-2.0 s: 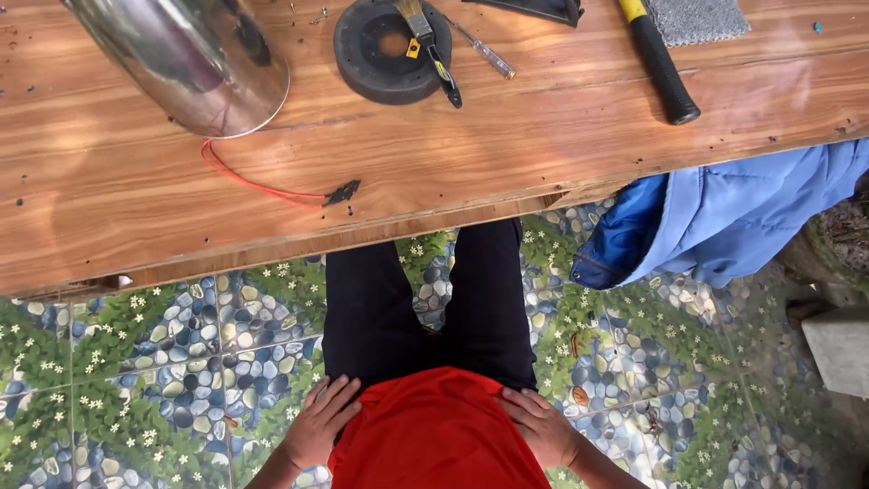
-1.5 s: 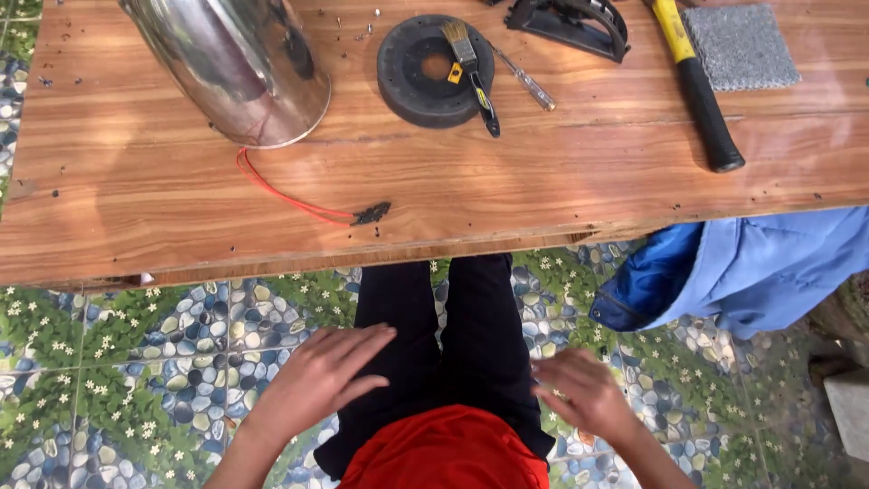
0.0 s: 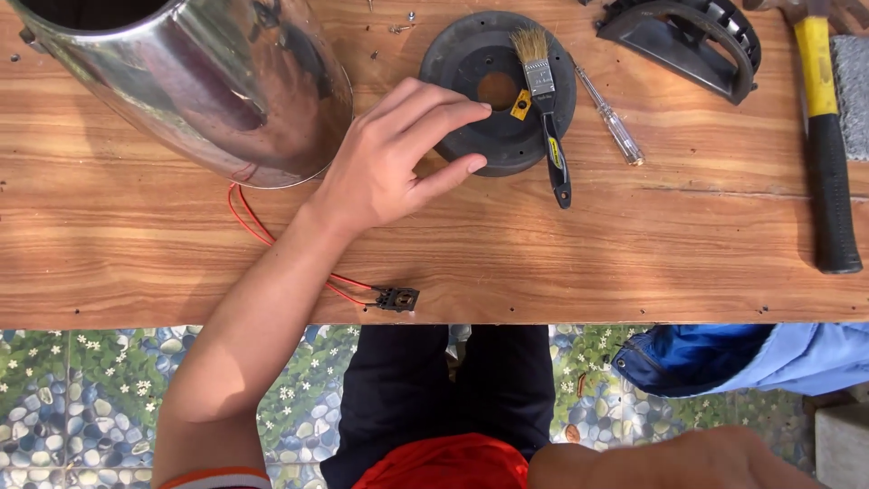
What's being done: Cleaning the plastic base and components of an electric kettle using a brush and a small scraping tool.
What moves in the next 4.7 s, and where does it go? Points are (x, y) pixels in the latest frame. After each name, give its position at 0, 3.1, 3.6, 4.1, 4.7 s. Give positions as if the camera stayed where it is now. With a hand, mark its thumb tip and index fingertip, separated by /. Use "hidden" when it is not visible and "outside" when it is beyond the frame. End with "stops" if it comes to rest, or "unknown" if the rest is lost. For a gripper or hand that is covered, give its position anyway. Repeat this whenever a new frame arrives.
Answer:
right hand: (769, 486)/outside outside unknown

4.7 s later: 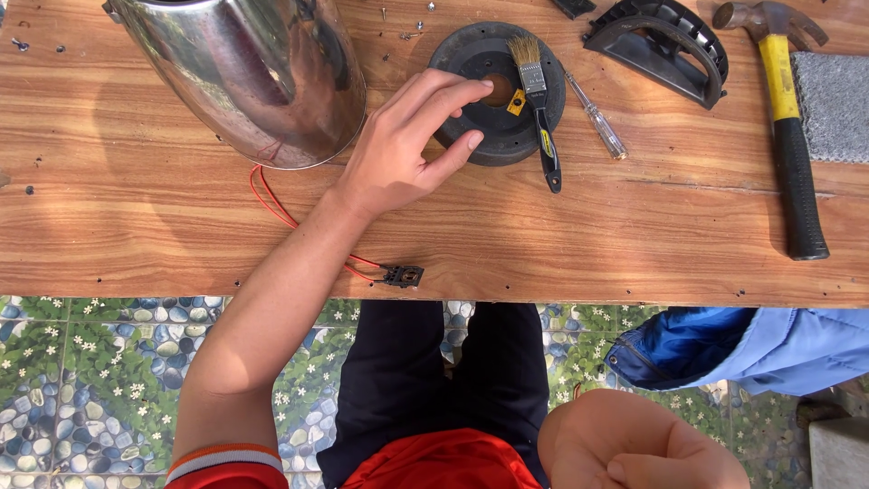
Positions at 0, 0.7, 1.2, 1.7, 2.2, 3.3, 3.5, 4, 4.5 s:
left hand: (476, 128)/(486, 92) (471, 126)/(481, 90) (473, 126)/(479, 89) (472, 126)/(477, 87) (470, 124)/(480, 83) (466, 126)/(472, 97) (469, 125)/(479, 94) (474, 119)/(486, 85) (493, 132)/(508, 106)

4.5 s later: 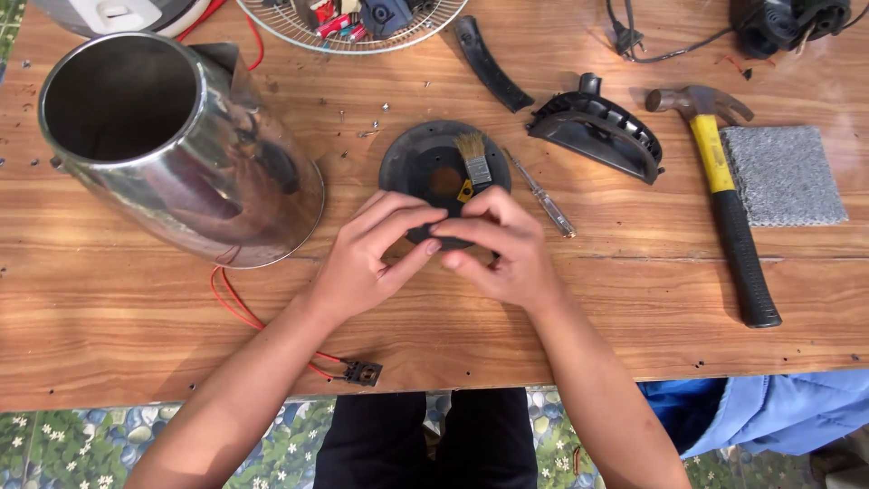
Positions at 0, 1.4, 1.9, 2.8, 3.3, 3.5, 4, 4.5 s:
small paintbrush with black and yellow handle: (479, 174) (474, 188) (509, 190) (502, 186) (505, 190) (500, 192) stops
left hand: (437, 237)/(448, 215) (422, 221)/(427, 200) (420, 217)/(426, 195) (422, 218)/(429, 202) outside outside outside outside
right hand: (440, 252)/(434, 231) (484, 249)/(472, 203) (544, 179)/(546, 170) (527, 186)/(525, 175) (530, 184)/(526, 182) stops

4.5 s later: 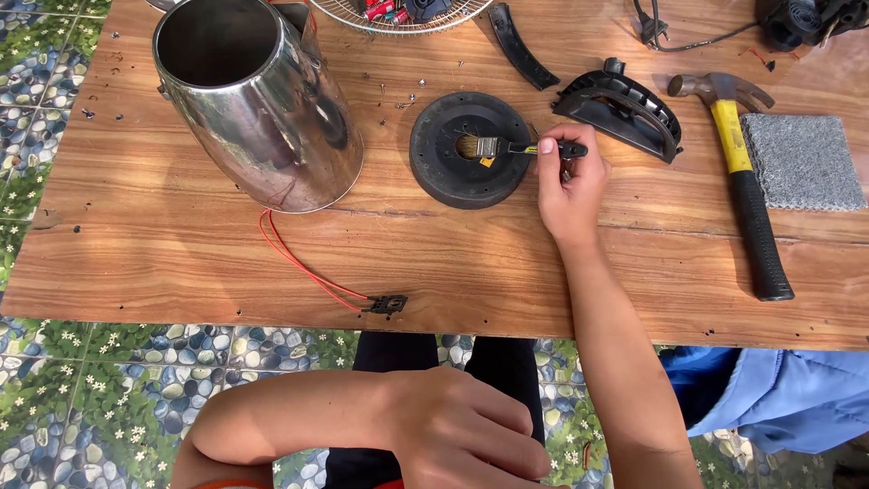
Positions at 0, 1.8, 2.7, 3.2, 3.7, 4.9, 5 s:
small paintbrush with black and yellow handle: (520, 148) (548, 133) (549, 134) (548, 135) (531, 132) (542, 141) (552, 127)
right hand: (547, 139)/(546, 143) (585, 128)/(573, 126) (585, 129)/(574, 126) (585, 130)/(574, 128) (597, 122)/(586, 121) (584, 128)/(573, 135) (589, 127)/(579, 126)

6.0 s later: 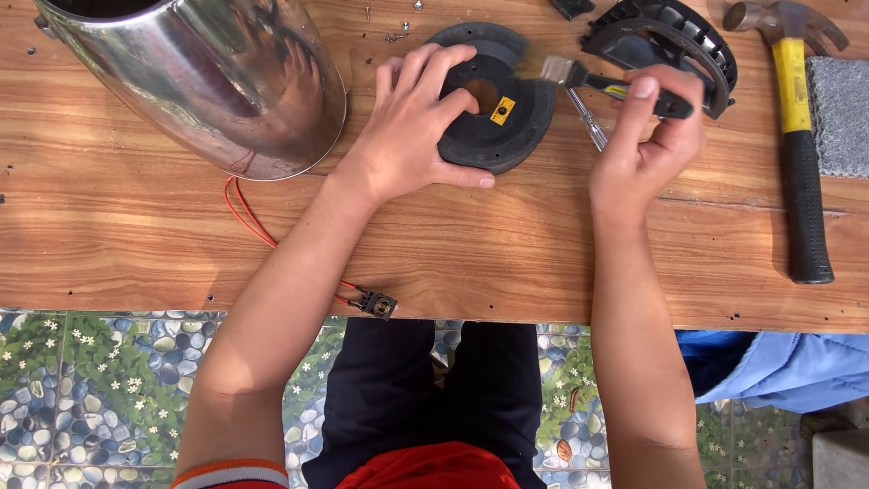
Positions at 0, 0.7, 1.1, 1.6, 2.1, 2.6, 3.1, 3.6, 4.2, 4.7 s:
round black plastic kettle base: (486, 98) (486, 100) (486, 38) (453, 55) (456, 59) (461, 59) (459, 58) (453, 53) (461, 64) (460, 63)
small paintbrush with black and yellow handle: (602, 84) (626, 71) (725, 41) (528, 58) (519, 71) (524, 136) (543, 64) (514, 108) (524, 126) (538, 115)
left hand: (489, 187)/(468, 120) (483, 188)/(469, 94) (467, 103)/(460, 75) (385, 20)/(446, 88) (398, 32)/(443, 99) (396, 47)/(455, 89) (420, 59)/(456, 91) (400, 62)/(425, 71) (414, 71)/(435, 61) (432, 75)/(433, 66)
right hand: (652, 84)/(633, 82) (679, 86)/(659, 82) (725, 88)/(749, 39) (580, 90)/(562, 66) (591, 89)/(559, 57) (574, 110)/(547, 118) (615, 98)/(580, 68) (588, 105)/(549, 94) (587, 103)/(554, 113) (601, 92)/(576, 103)

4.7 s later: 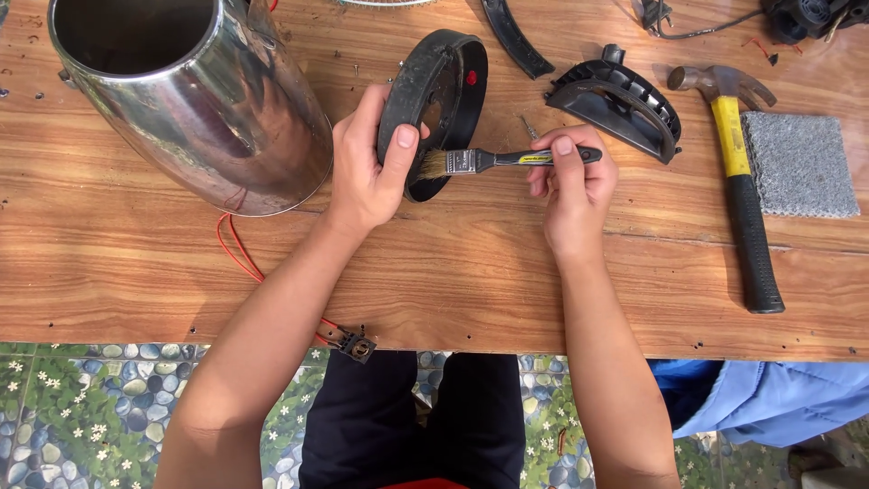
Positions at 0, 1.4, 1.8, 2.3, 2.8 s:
round black plastic kettle base: (434, 115) (427, 109) (431, 104) (434, 97) (440, 103)
small paintbrush with black and yellow handle: (508, 159) (522, 131) (525, 115) (489, 118) (514, 102)
left hand: (410, 125)/(413, 117) (399, 115)/(407, 110) (391, 101)/(396, 132) (394, 99)/(393, 137) (414, 116)/(403, 141)
right hand: (561, 140)/(541, 149) (580, 141)/(556, 134) (574, 145)/(555, 130) (540, 147)/(520, 125) (559, 140)/(544, 117)

